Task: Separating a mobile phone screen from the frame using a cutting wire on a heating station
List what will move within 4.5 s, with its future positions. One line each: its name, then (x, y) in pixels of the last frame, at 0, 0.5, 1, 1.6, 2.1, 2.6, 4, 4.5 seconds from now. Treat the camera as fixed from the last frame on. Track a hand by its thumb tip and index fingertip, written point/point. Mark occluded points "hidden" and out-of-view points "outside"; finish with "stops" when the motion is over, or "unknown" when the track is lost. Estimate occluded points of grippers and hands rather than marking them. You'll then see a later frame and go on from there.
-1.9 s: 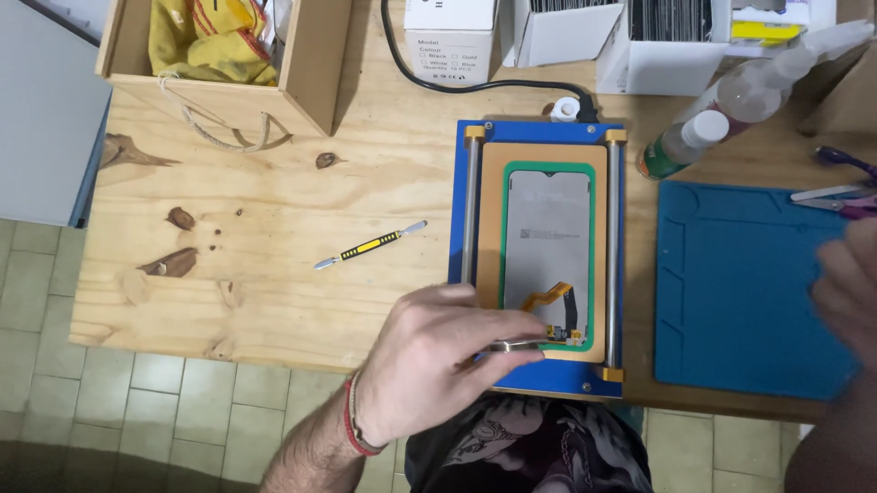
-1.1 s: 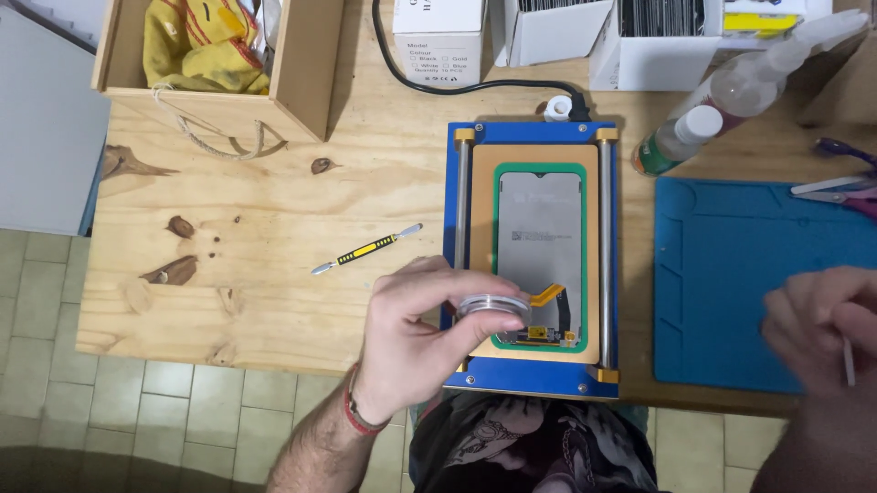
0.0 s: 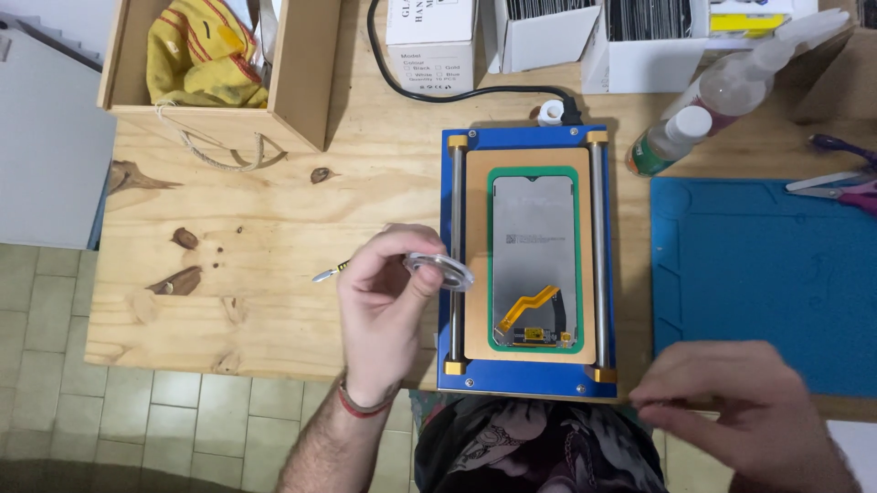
small round spool of cutting wire: (440, 270) (440, 281) (433, 242) (409, 217) (404, 215) (408, 219) stops
thin metal rod wire handle: hidden (688, 332) (681, 255) (652, 248) (668, 255) (680, 272) (693, 301) (667, 280)
left hand: (437, 266)/(438, 253) (446, 269)/(440, 251) (435, 221)/(457, 229) (456, 210)/(447, 217) (449, 210)/(434, 221) (454, 212)/(438, 222) (448, 208)/(437, 219) (431, 228)/(439, 224)
right hand: (640, 412)/(636, 402) (674, 284)/(674, 295) (664, 222)/(668, 230) (641, 224)/(639, 227) (648, 228)/(642, 232) (662, 244)/(659, 246) (689, 278)/(680, 271) (661, 251)/(655, 255)

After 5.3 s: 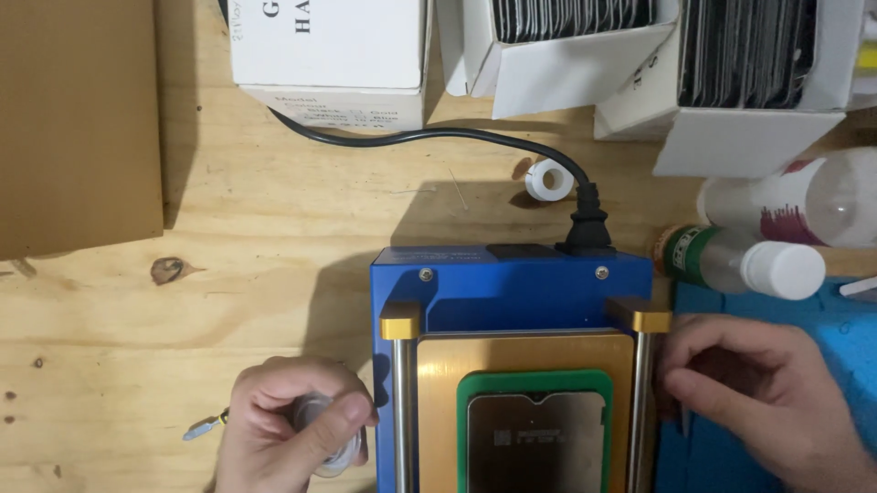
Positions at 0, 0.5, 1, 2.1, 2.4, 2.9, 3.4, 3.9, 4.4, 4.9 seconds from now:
small round spool of cutting wire: (326, 434) (303, 422) (304, 420) (316, 407) (310, 417) (327, 423) (308, 426) (326, 422) (304, 424) (321, 422)
thin metal rod wire handle: (685, 419) (687, 420) (707, 448) (734, 443) (725, 439) (721, 448) (709, 436) (701, 429) (686, 437) (688, 435)
left hand: (368, 398)/(369, 424) (343, 388)/(338, 419) (342, 394)/(339, 422) (366, 444)/(363, 408) (345, 385)/(350, 421) (367, 383)/(373, 427) (341, 383)/(347, 428) (365, 380)/(367, 421) (335, 380)/(342, 422) (360, 382)/(367, 425)
right hand: (667, 372)/(664, 374) (662, 370)/(668, 374) (672, 399)/(678, 404) (695, 380)/(701, 394) (693, 377)/(699, 396) (691, 390)/(695, 404) (674, 376)/(681, 391) (674, 372)/(678, 388) (663, 383)/(666, 391) (668, 379)/(672, 391)

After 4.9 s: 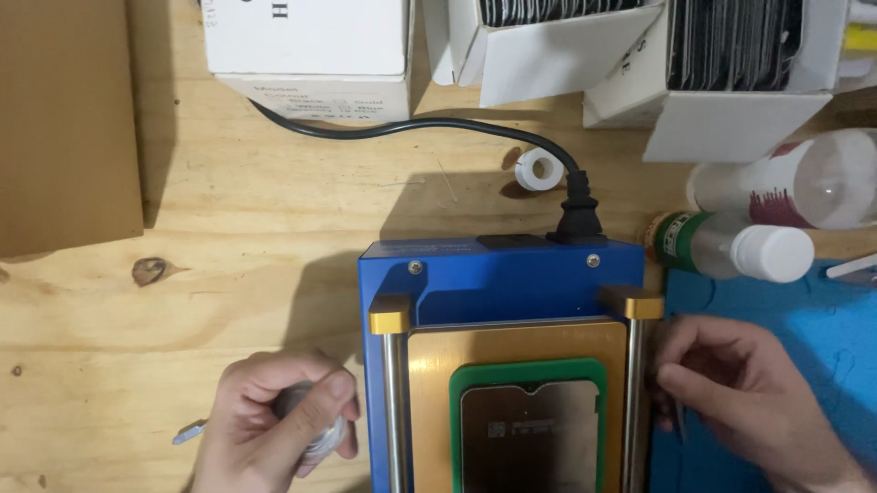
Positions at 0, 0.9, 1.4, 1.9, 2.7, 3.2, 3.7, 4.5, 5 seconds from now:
small round spool of cutting wire: (310, 420) (326, 424) (313, 449) (298, 445) (321, 428) (297, 420) (283, 456) (307, 420) (307, 417)
thin metal rod wire handle: (680, 420) (683, 418) (695, 401) (680, 406) (673, 433) (669, 417) (668, 408) (649, 434) (650, 410)
yellow and black metal pry tool: (192, 430) (192, 430) (192, 430) (192, 430) (192, 430) (192, 430) (192, 430) (312, 340) (312, 340)
left hand: (348, 379)/(357, 422) (370, 381)/(373, 426) (342, 407)/(350, 447) (316, 402)/(330, 437) (363, 399)/(375, 425) (318, 391)/(339, 421) (300, 401)/(312, 445) (321, 387)/(345, 405) (328, 394)/(341, 416)
right hand: (659, 366)/(664, 378) (667, 365)/(667, 378) (673, 351)/(684, 359) (656, 355)/(667, 362) (651, 384)/(654, 395) (657, 377)/(655, 380) (650, 366)/(643, 366) (635, 394)/(632, 400) (640, 370)/(640, 383)

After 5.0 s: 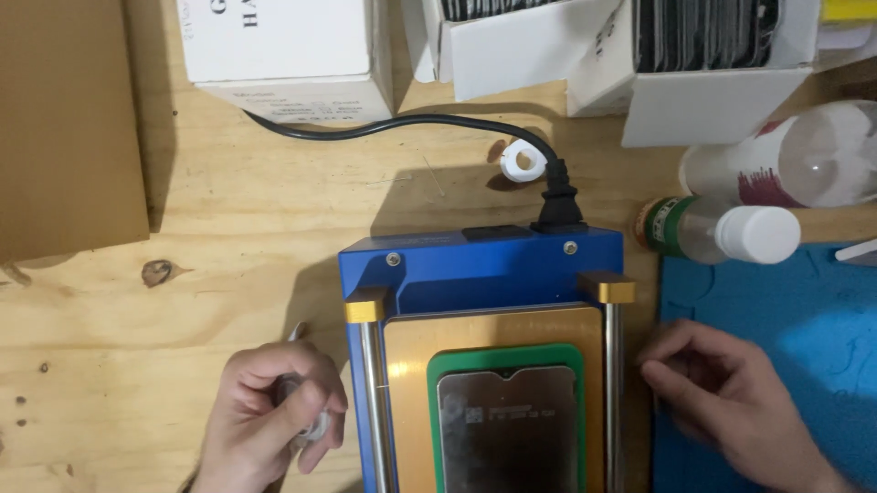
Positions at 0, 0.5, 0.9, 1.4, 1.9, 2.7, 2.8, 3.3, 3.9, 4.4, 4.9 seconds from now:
small round spool of cutting wire: (302, 409) (309, 422) (306, 448) (299, 444) (309, 415) (295, 413) (299, 420) (313, 446) (307, 475) (304, 451) (313, 421)
thin metal rod wire handle: (655, 403) (663, 379) (668, 371) hidden hidden hidden hidden hidden (682, 379) (668, 408) hidden
yellow and black metal pry tool: (296, 334) (269, 368) stops
left hand: (320, 387)/(335, 409) (337, 385)/(342, 426) (334, 402)/(337, 445) (323, 396)/(327, 435) (333, 372)/(339, 414) (303, 384)/(327, 403) (320, 386)/(331, 413) (337, 406)/(345, 438) (330, 430)/(339, 465) (322, 406)/(336, 434) (333, 374)/(340, 406)
right hand: (644, 362)/(645, 376) (651, 335)/(654, 343) (659, 328)/(659, 334) (651, 339)/(655, 348) (631, 370)/(637, 377) (649, 362)/(647, 376) (652, 357)/(653, 368) (657, 330)/(655, 336) (659, 333)/(662, 333) (642, 361)/(651, 373) (654, 395)/(651, 393)

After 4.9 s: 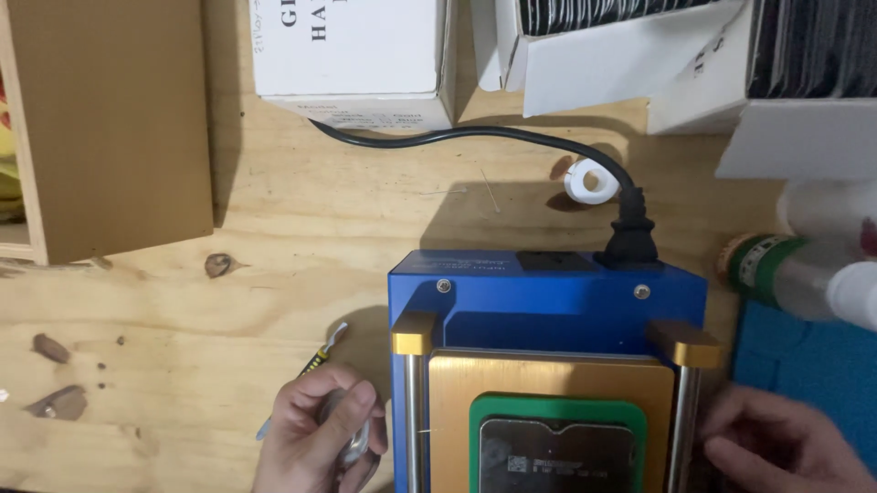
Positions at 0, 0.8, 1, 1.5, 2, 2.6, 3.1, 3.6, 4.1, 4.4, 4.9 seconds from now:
small round spool of cutting wire: (345, 429) (341, 435) (339, 444) (325, 472) (323, 470) (334, 442) (349, 420) (338, 394) (349, 416) (356, 445) (359, 474)
left hand: (367, 384)/(372, 416) (363, 400)/(367, 432) (361, 407)/(365, 437) (341, 434)/(349, 461) (328, 426)/(337, 454) (338, 401)/(348, 421) (350, 377)/(355, 404) (365, 405)/(365, 384) (394, 435)/(381, 418) (366, 396)/(381, 426) (370, 421)/(381, 460)
right hand: (706, 437)/(702, 435) (710, 419)/(708, 414) (710, 406)/(711, 400) (690, 411)/(699, 412) (666, 418)/(681, 427) (649, 441)/(662, 453) (656, 456)/(663, 463) (680, 473)/(687, 478) (688, 474)/outside (704, 480)/(708, 474) (739, 435)/(738, 425)

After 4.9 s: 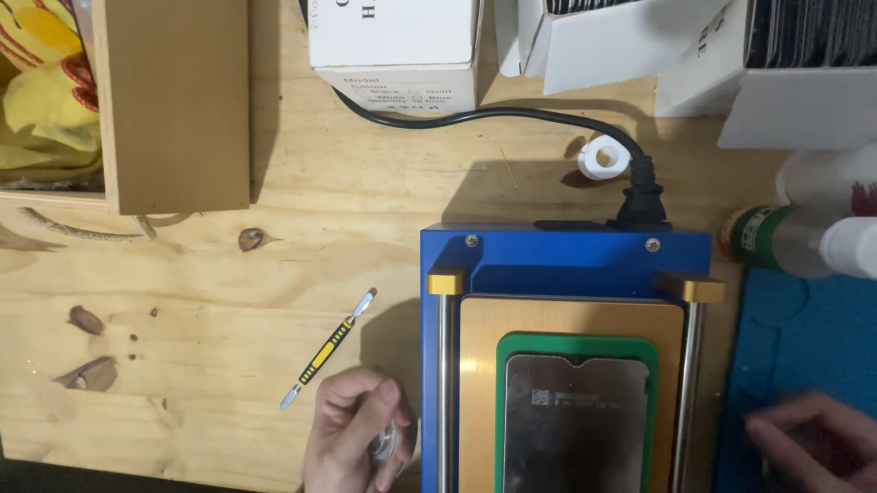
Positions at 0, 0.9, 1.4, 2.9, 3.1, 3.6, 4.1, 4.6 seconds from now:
small round spool of cutting wire: (382, 435) (365, 469) (358, 481) (363, 399) (364, 391) (348, 377) (327, 371) (297, 375)
right hand: (744, 422)/(743, 413) (713, 361)/(719, 375) (701, 387)/(700, 394) (717, 432)/(712, 435) (729, 437)/(721, 440) (795, 328)/(806, 336) (817, 291)/(832, 291) (779, 300)/(792, 299)

